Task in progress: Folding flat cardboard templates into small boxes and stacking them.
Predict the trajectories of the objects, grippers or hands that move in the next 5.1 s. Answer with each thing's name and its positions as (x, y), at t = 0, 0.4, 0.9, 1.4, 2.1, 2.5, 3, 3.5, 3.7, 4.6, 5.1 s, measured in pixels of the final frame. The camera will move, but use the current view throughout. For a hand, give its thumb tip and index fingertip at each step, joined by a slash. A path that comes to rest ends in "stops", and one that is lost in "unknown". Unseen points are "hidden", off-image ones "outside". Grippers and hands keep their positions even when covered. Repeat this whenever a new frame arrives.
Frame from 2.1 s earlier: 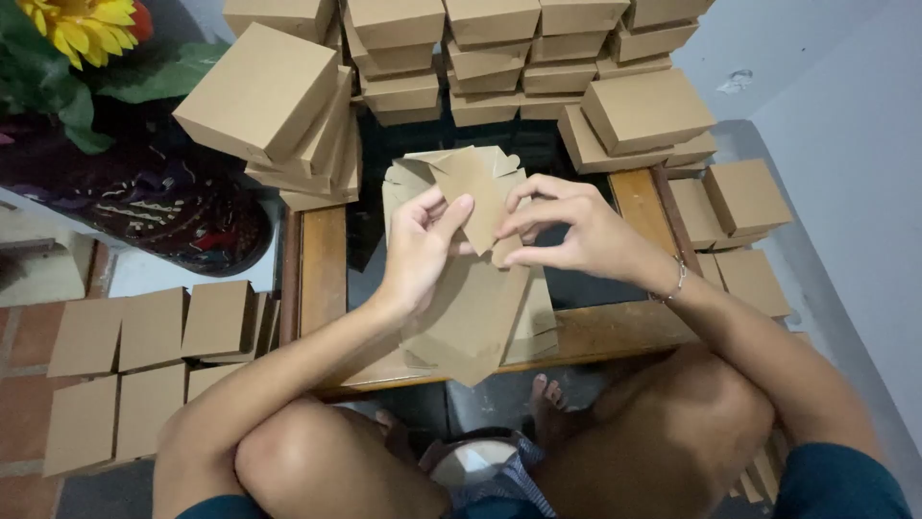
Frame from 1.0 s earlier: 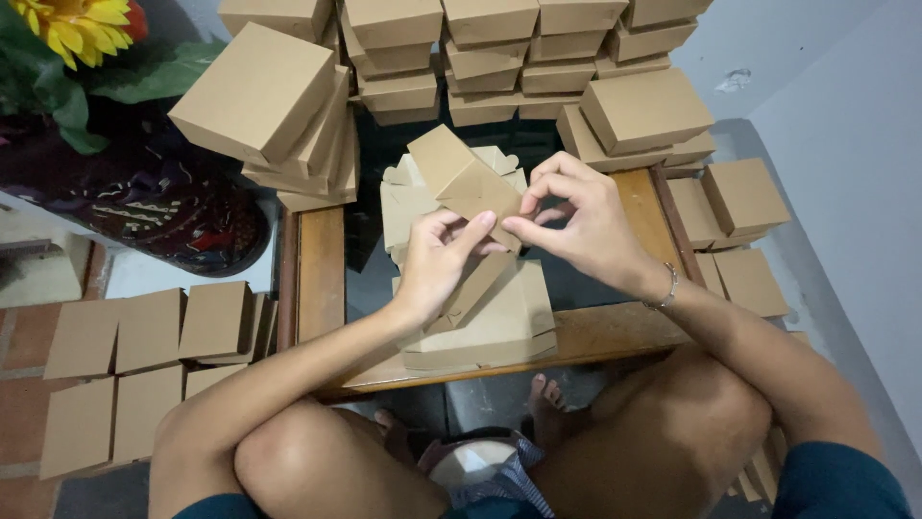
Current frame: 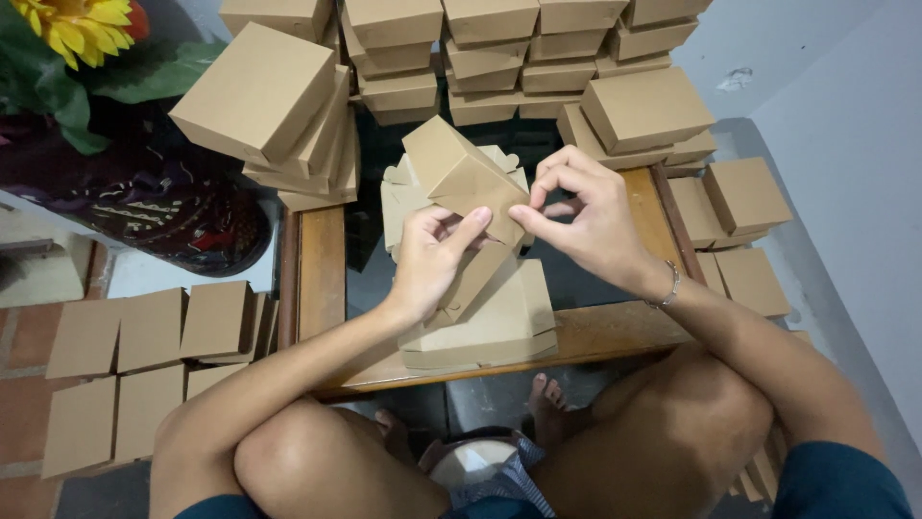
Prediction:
brown cardboard clamshell box: (468, 213) (467, 210) (462, 205) (454, 190) (446, 177) (452, 175) (450, 179) (452, 179) (453, 178) (453, 202) (451, 206)
left hand: (492, 205)/(496, 212) (490, 202)/(491, 201) (483, 195)/(494, 203) (463, 192)/(483, 204) (499, 225)/(487, 192) (488, 226)/(489, 205) (478, 225)/(485, 209) (487, 222)/(489, 210) (484, 218)/(489, 206) (477, 225)/(488, 234) (481, 232)/(487, 231)
right hand: (513, 207)/(533, 208) (523, 193)/(538, 193) (516, 203)/(525, 221) (510, 213)/(521, 226) (516, 212)/(538, 243) (512, 229)/(543, 245) (521, 221)/(539, 250) (501, 239)/(537, 249) (498, 250)/(531, 251) (501, 253)/(540, 259) (491, 265)/(533, 263)

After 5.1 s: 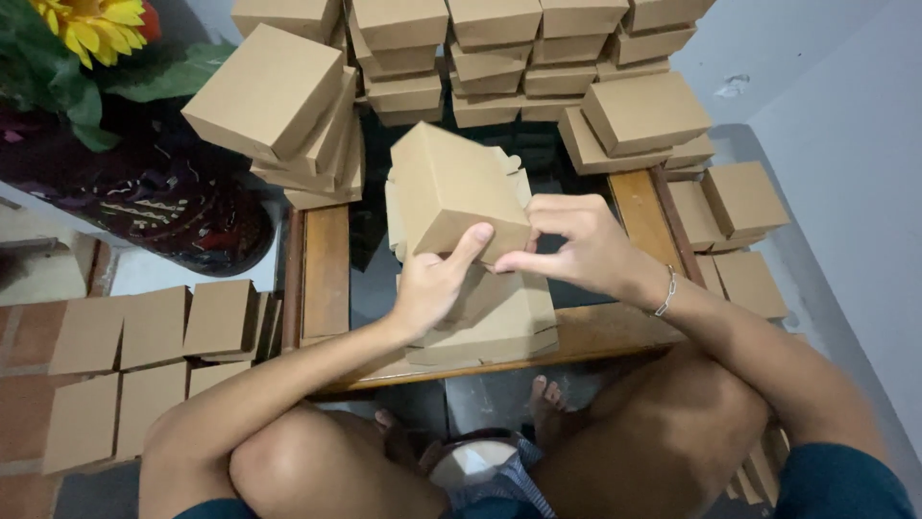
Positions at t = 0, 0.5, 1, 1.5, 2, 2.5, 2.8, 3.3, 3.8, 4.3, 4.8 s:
brown cardboard clamshell box: (457, 202) (463, 227) (471, 214) (467, 223) (472, 228) (474, 232) (471, 232) (459, 236) (416, 188) (395, 231) (413, 252)
left hand: (485, 227)/(491, 227) (526, 241)/(518, 237) (516, 277)/(509, 268) (475, 268)/(501, 255) (475, 271)/(498, 249) (513, 234)/(520, 231) (511, 239)/(507, 225) (498, 246)/(501, 226) (475, 246)/(488, 227) (471, 249)/(479, 230) (440, 314)/(443, 299)
right hand: (495, 259)/(535, 258) (520, 198)/(535, 249) (557, 158)/(527, 182) (563, 155)/(533, 167) (520, 198)/(516, 181) (512, 204)/(511, 180) (519, 198)/(511, 185) (510, 219)/(517, 206) (521, 210)/(533, 214) (501, 238)/(494, 220) (508, 264)/(511, 232)

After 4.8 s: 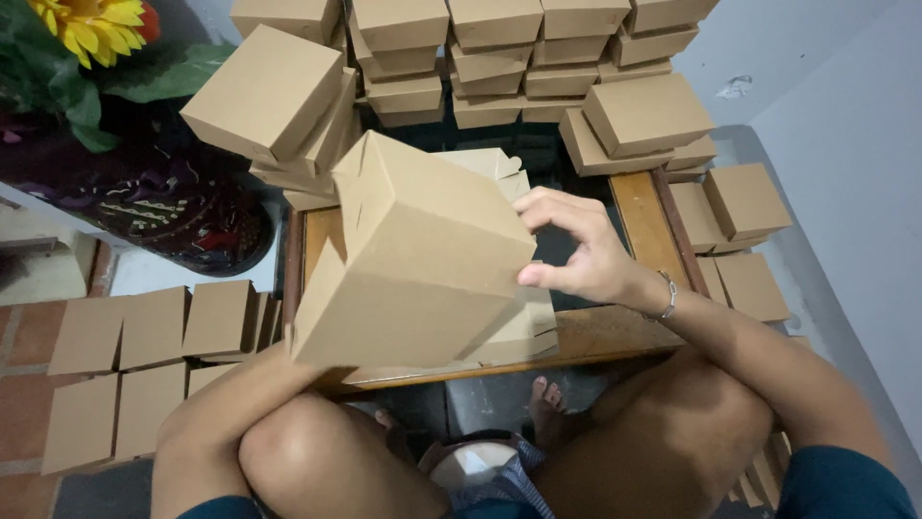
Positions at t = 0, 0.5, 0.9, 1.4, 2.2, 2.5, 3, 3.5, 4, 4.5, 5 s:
brown cardboard clamshell box: (413, 259) (417, 222) (438, 208) (446, 206) (450, 206) (453, 210) (460, 220) (460, 226) (461, 238) stops
left hand: (441, 321)/(444, 306) (430, 327)/(432, 313) (433, 325)/(433, 313) (433, 323)/(435, 314) (484, 252)/(487, 253) (493, 248)/(497, 254) (502, 238)/(512, 256) (508, 236)/(507, 216) (501, 232)/(508, 217) (507, 231)/(509, 220) (503, 220)/(511, 217)
right hand: (510, 275)/(514, 242) (509, 240)/(529, 239) (508, 207)/(529, 214) (510, 209)/(527, 215) (513, 209)/(529, 212) (517, 208)/(530, 212) (517, 207)/(533, 210) (524, 202)/(533, 200) (519, 199)/(515, 191) (512, 217)/(514, 213) (508, 219)/(505, 202)

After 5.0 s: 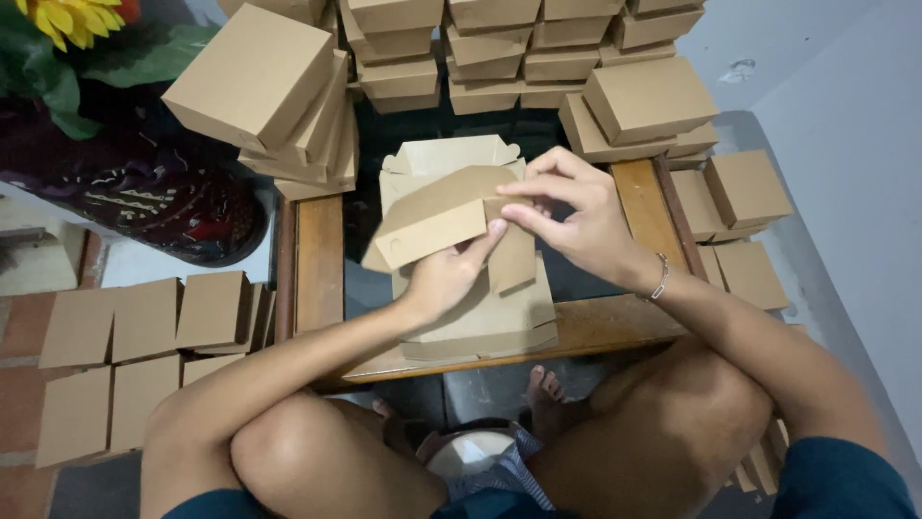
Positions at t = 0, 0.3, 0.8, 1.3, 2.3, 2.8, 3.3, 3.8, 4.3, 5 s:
brown cardboard clamshell box: (458, 226) (453, 222) (455, 226) (456, 220) (463, 186) (483, 181) (479, 195) (480, 196) (473, 179) (431, 185)
left hand: (500, 207)/(507, 203) (478, 202)/(476, 173) (481, 185)/(469, 172) (486, 190)/(491, 186) (399, 150)/(448, 166) (411, 166)/(417, 168) (414, 165)/(418, 143) (416, 168)/(422, 151) (408, 166)/(404, 154) (481, 242)/(488, 234)
right hand: (504, 206)/(501, 188) (492, 300)/(489, 166) (481, 297)/(476, 178) (477, 285)/(480, 173) (505, 240)/(528, 111) (509, 234)/(535, 121) (500, 261)/(519, 125) (503, 261)/(529, 123) (515, 224)/(519, 129) (499, 230)/(500, 169)

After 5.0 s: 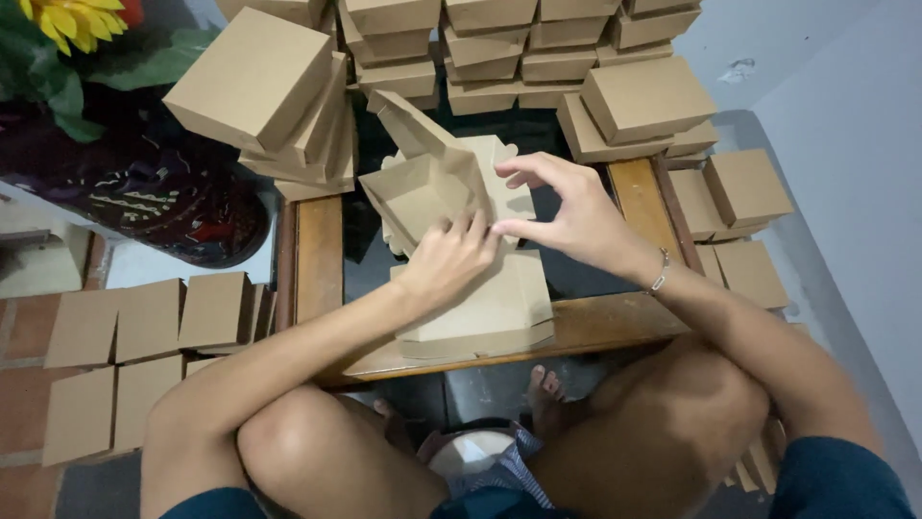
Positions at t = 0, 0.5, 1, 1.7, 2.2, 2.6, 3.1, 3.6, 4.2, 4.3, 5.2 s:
brown cardboard clamshell box: (429, 185) (453, 183) (466, 183) (459, 195) (454, 220) stops
left hand: (479, 241)/(485, 233) (530, 268)/(526, 250) (501, 182)/(486, 163) (491, 184)/(490, 180) (502, 195)/(495, 195) (494, 189)/(493, 190) (497, 192)/(496, 192) (490, 194)/(488, 183) (494, 196)/(493, 190) stops
right hand: (495, 229)/(496, 169) (511, 192)/(523, 170) (530, 169)/(530, 158) (517, 188)/(512, 174) (522, 193)/(518, 187) (521, 183)/(516, 180) (520, 186)/(513, 179) (515, 184)/(510, 176) (508, 194)/(505, 185) (505, 197)/(504, 187) (496, 202)/(499, 197)

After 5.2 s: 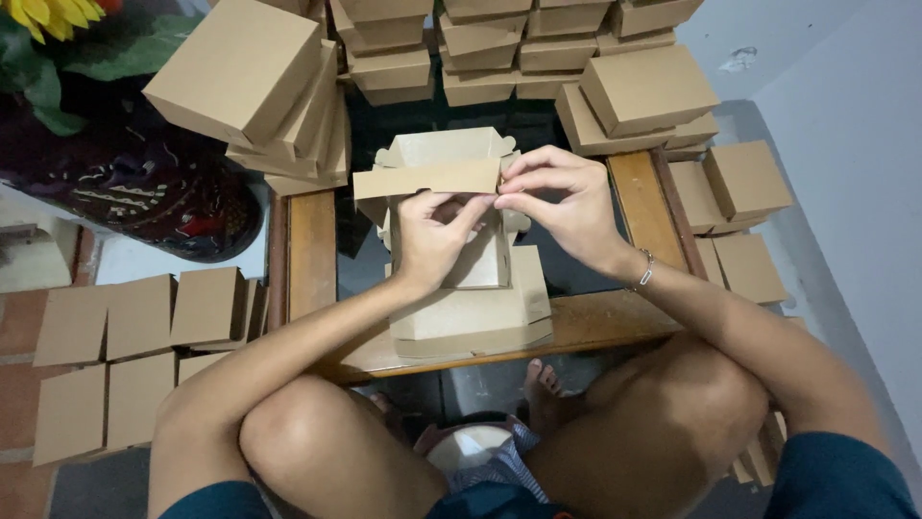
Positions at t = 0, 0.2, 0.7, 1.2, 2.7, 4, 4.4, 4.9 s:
brown cardboard clamshell box: (454, 213) (454, 213) (448, 213) (447, 214) (489, 240) (505, 258) stops
left hand: (489, 197)/(485, 189) (489, 196)/(486, 186) (488, 194)/(484, 171) (494, 188)/(490, 183) (438, 183)/(483, 184) (486, 202)/(485, 172) (491, 203)/(482, 167) (493, 203)/(485, 164)
right hand: (493, 198)/(497, 192) (496, 196)/(497, 190) (503, 187)/(492, 189) (499, 192)/(504, 156) (519, 158)/(500, 152) (511, 195)/(503, 196) (517, 195)/(513, 205) (517, 196)/(514, 204)

